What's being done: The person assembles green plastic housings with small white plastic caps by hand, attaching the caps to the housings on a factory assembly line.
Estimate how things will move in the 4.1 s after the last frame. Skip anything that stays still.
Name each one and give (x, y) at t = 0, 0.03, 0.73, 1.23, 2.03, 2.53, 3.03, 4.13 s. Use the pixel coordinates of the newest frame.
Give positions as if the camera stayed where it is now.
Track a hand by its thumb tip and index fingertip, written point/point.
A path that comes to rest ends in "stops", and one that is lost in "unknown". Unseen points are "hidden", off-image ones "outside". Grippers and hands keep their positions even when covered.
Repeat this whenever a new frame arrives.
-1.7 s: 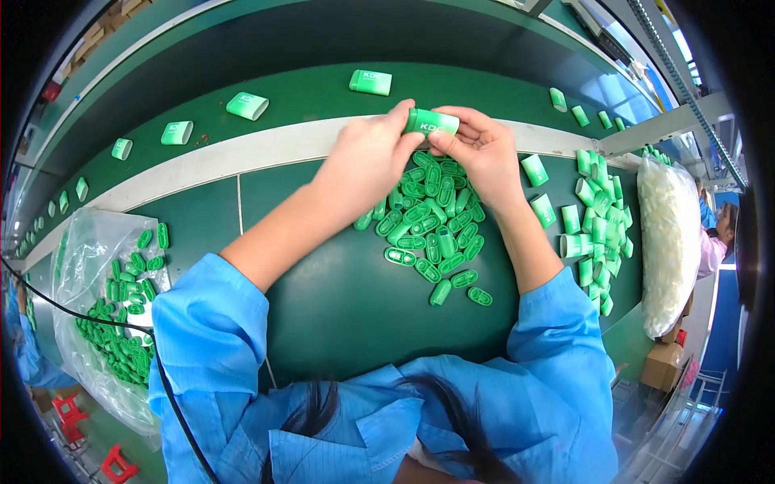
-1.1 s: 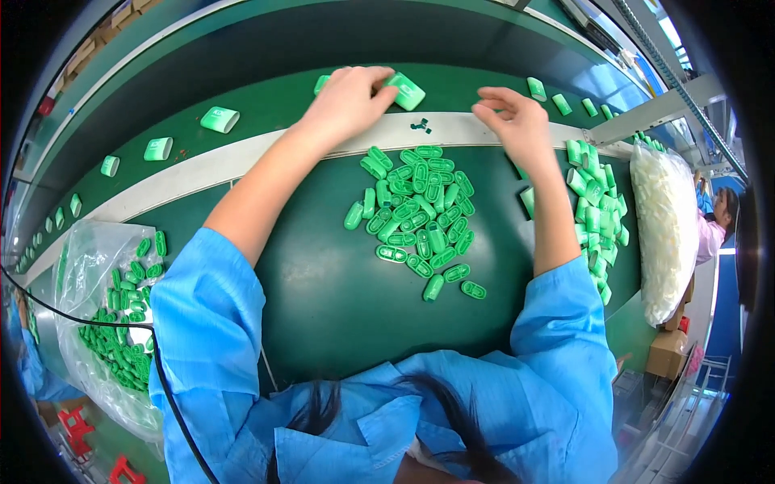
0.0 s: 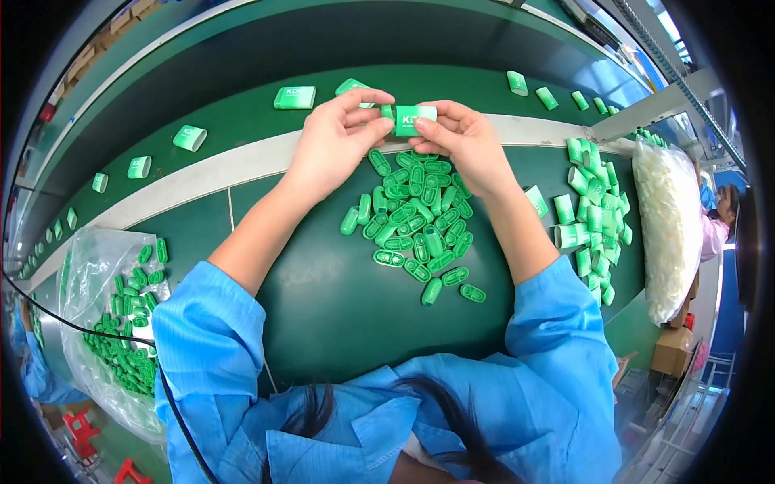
green KDC housing: (415, 120) (416, 120) (420, 119) (405, 92) (134, 163) stops
green KDC housing: (517, 83) (517, 83) (517, 83) (473, 99) (399, 131) (392, 134) (393, 135) (358, 88)
green KDC housing: (546, 98) (546, 98) (546, 98) (546, 98) (546, 98) (546, 98) (546, 98) (453, 80)
small green oval cap: (379, 162) (379, 162) (379, 162) (379, 162) (362, 117) (374, 127) (374, 128) hidden
left hand: (387, 122)/(390, 105) (390, 124)/(391, 106) (405, 129)/(403, 104) (396, 94)/(384, 83) (370, 128)/(380, 107) (382, 136)/(381, 116) (385, 135)/(383, 119) (354, 81)/(344, 68)
right hand: (419, 123)/(414, 112) (420, 123)/(414, 112) (425, 132)/(422, 111) (466, 63)/(467, 53) (408, 129)/(404, 112) (407, 135)/(402, 116) (408, 136)/(403, 115) (441, 77)/(457, 57)

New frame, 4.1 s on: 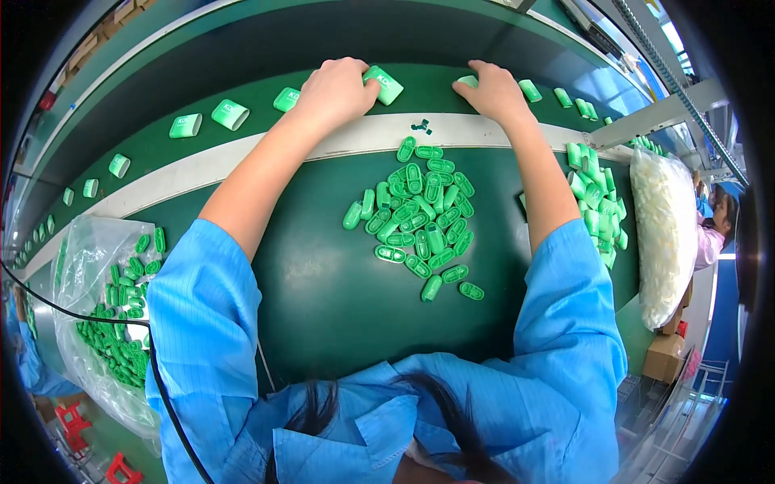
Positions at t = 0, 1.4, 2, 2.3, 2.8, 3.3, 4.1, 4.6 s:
green KDC housing: (383, 85) (174, 144) stops
green KDC housing: (466, 83) (431, 123) (432, 124) (433, 124) (398, 84) (315, 92) stops
green KDC housing: (529, 91) (529, 91) (529, 91) (529, 91) (473, 75) (449, 109) (450, 126) (459, 125)
small green oval cap: (406, 149) (406, 117) (406, 117) hidden hidden hidden hidden hidden
small green oval cap: hidden hidden hidden hidden (431, 150) (402, 110) (424, 120) (434, 122)
left hand: (374, 79)/(363, 66) (404, 126)/(399, 113) (405, 132)/(404, 108) (405, 135)/(402, 108) (404, 101)/(389, 89) (406, 126)/(407, 108) (429, 132)/(422, 115) (435, 139)/(439, 114)
right hand: (454, 80)/(469, 62) (429, 133)/(424, 115) (427, 136)/(424, 116) (424, 137)/(425, 117) (469, 80)/(477, 67) (442, 115)/(438, 106) (448, 134)/(439, 118) (455, 135)/(451, 117)

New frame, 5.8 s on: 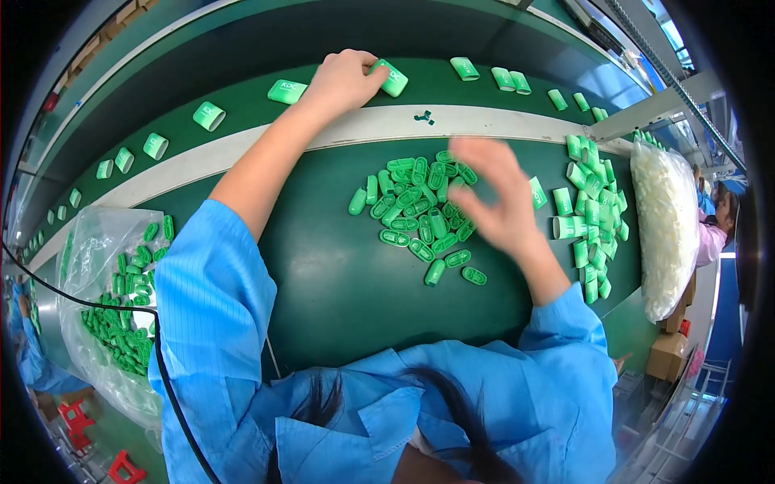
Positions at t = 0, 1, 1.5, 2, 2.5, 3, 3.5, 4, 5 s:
green KDC housing: (390, 77) (229, 100) stops
green KDC housing: (464, 69) (454, 67) (435, 90) (432, 96) (431, 98) (411, 71) (289, 79) stops
green KDC housing: (503, 79) (503, 79) (503, 79) (503, 79) (503, 79) (470, 83) (443, 88) (437, 104) (408, 73)
small green oval cap: hidden (394, 103) (402, 85) (409, 89) (414, 93) hidden hidden hidden hidden
small green oval cap: hidden hidden hidden (394, 135) (394, 135) (394, 135) (396, 135) (417, 94) hidden
left hand: (386, 73)/(377, 66) (393, 113)/(395, 105) (406, 92)/(409, 84) (407, 97)/(410, 85) (416, 106)/(416, 82) (398, 69)/(391, 59) (393, 142)/(395, 129) (415, 103)/(420, 87) (395, 73)/(391, 59)
right hand: (449, 195)/(453, 152) (448, 69)/(455, 58) (439, 94)/(434, 92) (434, 101)/(431, 95) (440, 104)/(437, 92) (438, 63)/(442, 54) (450, 89)/(454, 71) (440, 110)/(437, 97) (425, 66)/(427, 58)

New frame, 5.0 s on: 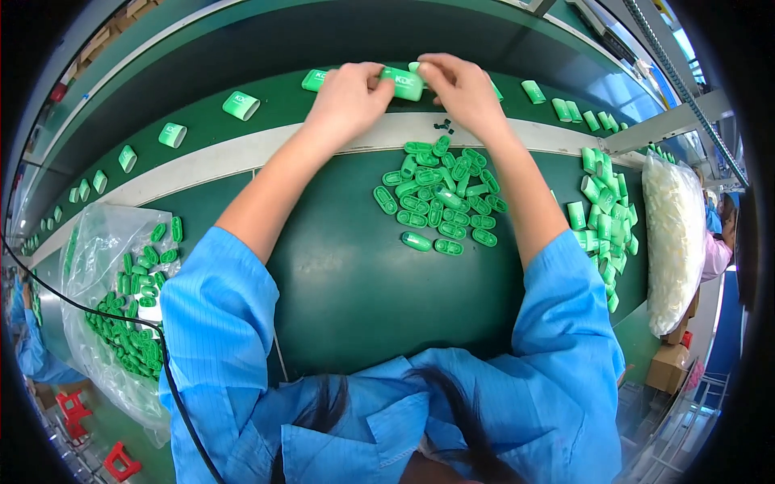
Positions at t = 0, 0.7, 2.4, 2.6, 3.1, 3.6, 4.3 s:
green KDC housing: (402, 83) (298, 83) stops
green KDC housing: (415, 68) (452, 107) (381, 75) (373, 75) stops
green KDC housing: (494, 90) (494, 90) (424, 84) (434, 91) (445, 113) stops
left hand: (387, 84)/(382, 68) (379, 198)/(393, 185) (366, 69)/(360, 54) (388, 138)/(388, 130) (407, 130)/(413, 112) (419, 121)/(420, 102) (422, 130)/(420, 102)
right hand: (420, 75)/(423, 66) (446, 112)/(446, 95) (424, 67)/(431, 58) (437, 89)/(447, 87) (451, 116)/(443, 101) (448, 124)/(440, 104) (442, 132)/(445, 109)

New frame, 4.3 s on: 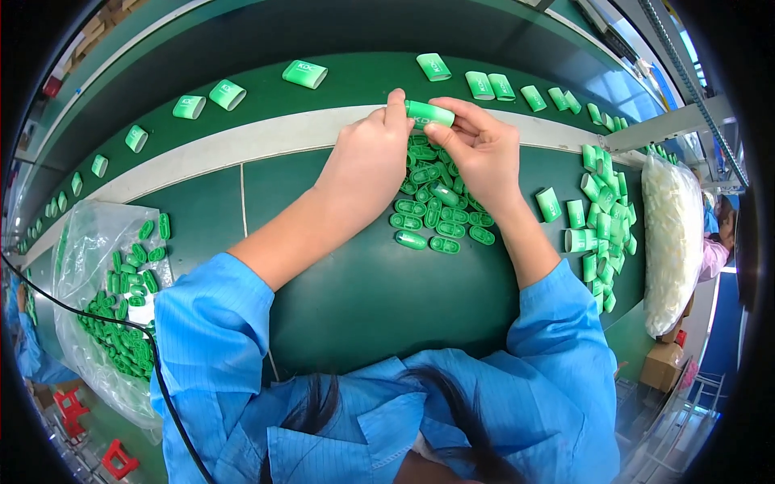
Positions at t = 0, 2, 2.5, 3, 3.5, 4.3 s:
green KDC housing: (429, 115) (274, 69) stops
green KDC housing: (434, 67) (425, 103) (360, 33) (383, 64) (270, 66) (270, 66)
green KDC housing: (480, 85) (480, 85) (408, 75) (475, 92) (546, 144) (563, 135)
green KDC housing: (501, 86) (501, 86) (429, 74) (509, 125) (556, 165) (576, 158)
green KDC housing: (533, 98) (533, 98) (533, 98) (533, 98) (533, 98) (451, 95)
small green oval cap: hidden (400, 102) (338, 31) hidden hidden hidden
small green oval cap: hidden hidden hidden (402, 135) (402, 135) (418, 88)
left hand: (406, 127)/(404, 97) (403, 122)/(399, 89) (347, 40)/(338, 36) (379, 70)/(371, 58) (388, 136)/(390, 116) (421, 96)/(418, 88)
right hand: (429, 129)/(432, 103) (428, 117)/(424, 92) (398, 94)/(402, 49) (462, 101)/(473, 77) (539, 116)/(548, 101) (448, 99)/(443, 79)

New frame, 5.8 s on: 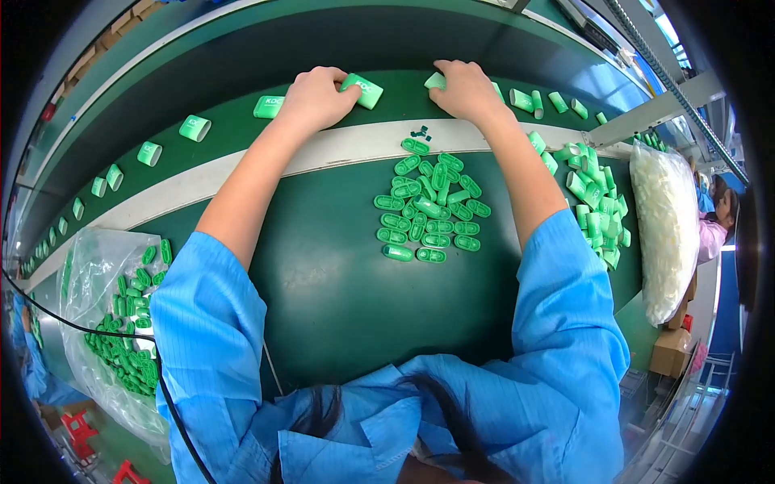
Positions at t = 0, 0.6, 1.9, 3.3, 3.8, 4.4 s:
green KDC housing: (362, 91) (195, 151) stops
green KDC housing: (436, 82) (434, 125) (404, 116) (275, 114) stops
green KDC housing: (496, 92) (496, 92) (496, 92) (381, 141) (366, 148) (327, 94)
small green oval cap: (414, 146) (401, 124) (384, 111) hidden hidden hidden
left hand: (353, 90)/(345, 74) (400, 140)/(397, 126) (385, 118)/(379, 107) (359, 140)/(358, 114) (359, 152)/(358, 121) (329, 94)/(316, 91)
right hand: (435, 88)/(440, 64) (429, 129)/(425, 115) (406, 119)/(407, 103) (391, 139)/(386, 119) (386, 151)/(383, 122) (373, 109)/(383, 67)

